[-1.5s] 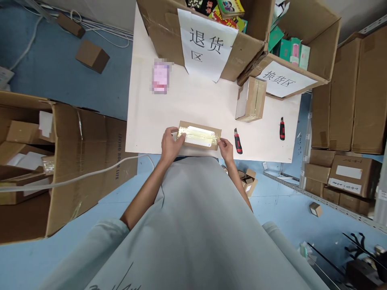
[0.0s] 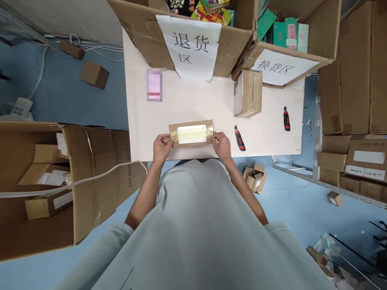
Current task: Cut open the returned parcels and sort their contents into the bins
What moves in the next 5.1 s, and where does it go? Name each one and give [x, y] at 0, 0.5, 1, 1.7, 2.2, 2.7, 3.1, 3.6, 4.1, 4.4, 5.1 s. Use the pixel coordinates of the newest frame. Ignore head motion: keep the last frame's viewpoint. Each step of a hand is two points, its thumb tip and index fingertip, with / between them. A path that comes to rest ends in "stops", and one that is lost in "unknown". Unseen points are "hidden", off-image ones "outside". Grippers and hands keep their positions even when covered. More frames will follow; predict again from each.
cardboard parcel with white label: [192, 134] [203, 139] [209, 136] [209, 136] [209, 136] [203, 140] [201, 139] [200, 141] [201, 138] [202, 138] [207, 137]
taped cardboard parcel: [248, 93] [248, 93] [248, 93] [230, 93] [231, 89] stops
red and black utility knife: [239, 139] [239, 139] [239, 139] [239, 139] [239, 135] [235, 137] [199, 141] [194, 139] [190, 138] [194, 139] [238, 142]
left hand: [174, 137]/[169, 136] [186, 140]/[182, 140] [231, 114]/[227, 102] [230, 114]/[223, 107] [186, 130]/[181, 125] [187, 141]/[187, 135] stops
right hand: [210, 135]/[209, 133] [222, 141]/[220, 141] [256, 110]/[257, 108] [240, 107]/[236, 104] [236, 141]/[240, 133] [237, 135]/[234, 131] [201, 141]/[200, 137] [195, 141]/[198, 137] [199, 139]/[196, 138] [202, 139]/[200, 139] [235, 142]/[232, 140]

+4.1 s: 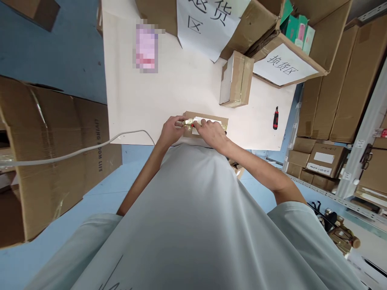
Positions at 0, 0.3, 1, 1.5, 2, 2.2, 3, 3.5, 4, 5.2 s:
cardboard parcel with white label: [204, 126] [205, 127] [212, 126] [215, 127] [211, 124] [202, 123] [199, 114] [200, 112] [200, 113] [203, 115]
red and black utility knife: [195, 126] [199, 126] [237, 135] [226, 134] [225, 133] [224, 133] [225, 115] [195, 125] [189, 123] [194, 132]
left hand: [187, 127]/[188, 119] [187, 128]/[188, 120] [188, 127]/[188, 119] [188, 125]/[186, 119] [183, 125]/[182, 118] [175, 125]/[174, 119] [179, 113]/[178, 107] [191, 110]/[189, 105] stops
right hand: [203, 128]/[198, 126] [206, 128]/[202, 128] [233, 135]/[229, 132] [224, 135]/[220, 134] [223, 135]/[220, 134] [223, 134]/[221, 136] [223, 118]/[222, 119] [196, 133]/[196, 122] [190, 129]/[193, 121] [196, 139]/[193, 131]

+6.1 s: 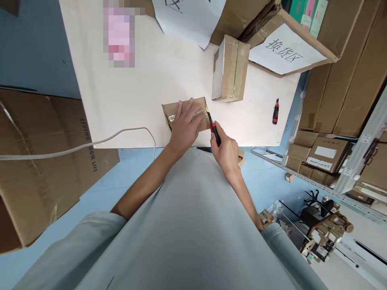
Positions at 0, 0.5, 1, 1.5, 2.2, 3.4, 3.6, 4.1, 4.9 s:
cardboard parcel with white label: [186, 115] [186, 116] [190, 118] [171, 121] [160, 123] [192, 131] [192, 131] [194, 131] [203, 133]
red and black utility knife: [214, 130] [207, 119] [212, 132] [221, 132] [204, 131] [187, 131] [187, 132] [181, 132] [215, 135]
left hand: [204, 119]/[209, 114] [204, 119]/[208, 118] [206, 122]/[211, 121] [179, 129]/[184, 120] [170, 134]/[161, 116] [177, 132]/[175, 123] [178, 132]/[175, 123] [176, 133]/[175, 122] [186, 133]/[182, 124]
right hand: [214, 135]/[215, 121] [210, 132]/[211, 113] [214, 144]/[217, 130] [218, 135]/[217, 131] [202, 118]/[203, 124] [187, 135]/[191, 130] [186, 135]/[190, 130] [191, 134]/[186, 131] [226, 138]/[218, 134]

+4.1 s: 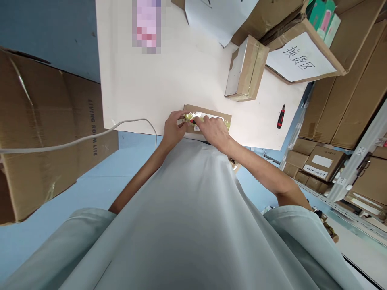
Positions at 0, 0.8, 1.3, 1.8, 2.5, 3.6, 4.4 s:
cardboard parcel with white label: [206, 122] [214, 126] [217, 127] [213, 126] [195, 125] [226, 121] [224, 122]
red and black utility knife: [195, 122] [226, 129] [240, 134] [238, 132] [236, 132] [224, 134] [212, 139]
left hand: [189, 122]/[189, 112] [199, 124]/[195, 115] [206, 123]/[199, 116] [205, 121]/[197, 115] [182, 115]/[173, 111] [222, 115]/[217, 109] [218, 113]/[217, 110]
right hand: [205, 124]/[199, 122] [236, 133]/[228, 129] [249, 137]/[241, 135] [238, 134]/[233, 132] [234, 132]/[226, 131] [224, 138]/[221, 126] [214, 146]/[213, 135]

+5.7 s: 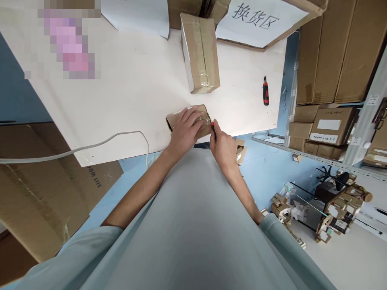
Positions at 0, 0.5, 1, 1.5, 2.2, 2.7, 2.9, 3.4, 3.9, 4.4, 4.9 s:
cardboard parcel with white label: [189, 122] [192, 124] [178, 130] [172, 130] [173, 117] [161, 125] [161, 127] [160, 119] [161, 117] [157, 113] [157, 113]
red and black utility knife: [213, 130] [216, 134] [224, 119] [214, 115] [214, 120] stops
pink item in translucent bag: hidden hidden hidden hidden hidden [142, 141] [142, 141] [142, 141] [142, 141] [154, 124] [161, 122]
left hand: [205, 125]/[210, 123] [205, 126]/[210, 122] [184, 135]/[185, 123] [160, 145]/[158, 131] [143, 128]/[142, 120] [142, 140]/[134, 127] [144, 143]/[130, 120] [141, 140]/[136, 124] [137, 138]/[138, 123] [174, 116]/[168, 111] [165, 115]/[165, 112]
right hand: [214, 134]/[215, 120] [220, 145]/[219, 132] [224, 124]/[226, 113] [211, 120]/[210, 115] [201, 124]/[200, 119] [184, 124]/[182, 116] [183, 121]/[179, 103] [173, 95]/[179, 90] [180, 97]/[180, 96] [188, 118]/[185, 107] [188, 123]/[187, 111]

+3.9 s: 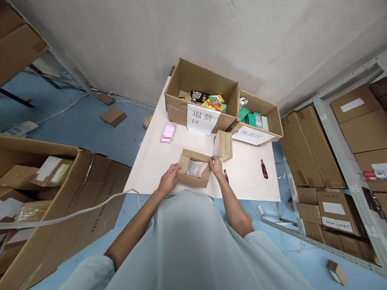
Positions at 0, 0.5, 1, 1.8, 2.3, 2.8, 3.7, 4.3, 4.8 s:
cardboard parcel with white label: [195, 168] [194, 166] [194, 166] [194, 168] [190, 162] [190, 162] [195, 165] [191, 169] [186, 154]
pink item in translucent bag: [196, 168] [199, 166] [200, 167] [199, 168] [233, 168] [243, 181] [233, 181] stops
left hand: [177, 177]/[182, 169] [204, 169]/[200, 165] [199, 167]/[198, 166] [194, 169]/[195, 168] [224, 166]/[220, 162] [241, 175]/[233, 178] [189, 166]/[178, 154] [172, 164]/[171, 165] [166, 153]/[165, 154]
right hand: [210, 159]/[209, 159] [211, 171]/[211, 165] [210, 175]/[211, 168] [209, 177]/[210, 166] [237, 168]/[230, 162] [242, 180]/[242, 176] [212, 172]/[212, 165] [210, 178]/[211, 171] [205, 158]/[206, 153]

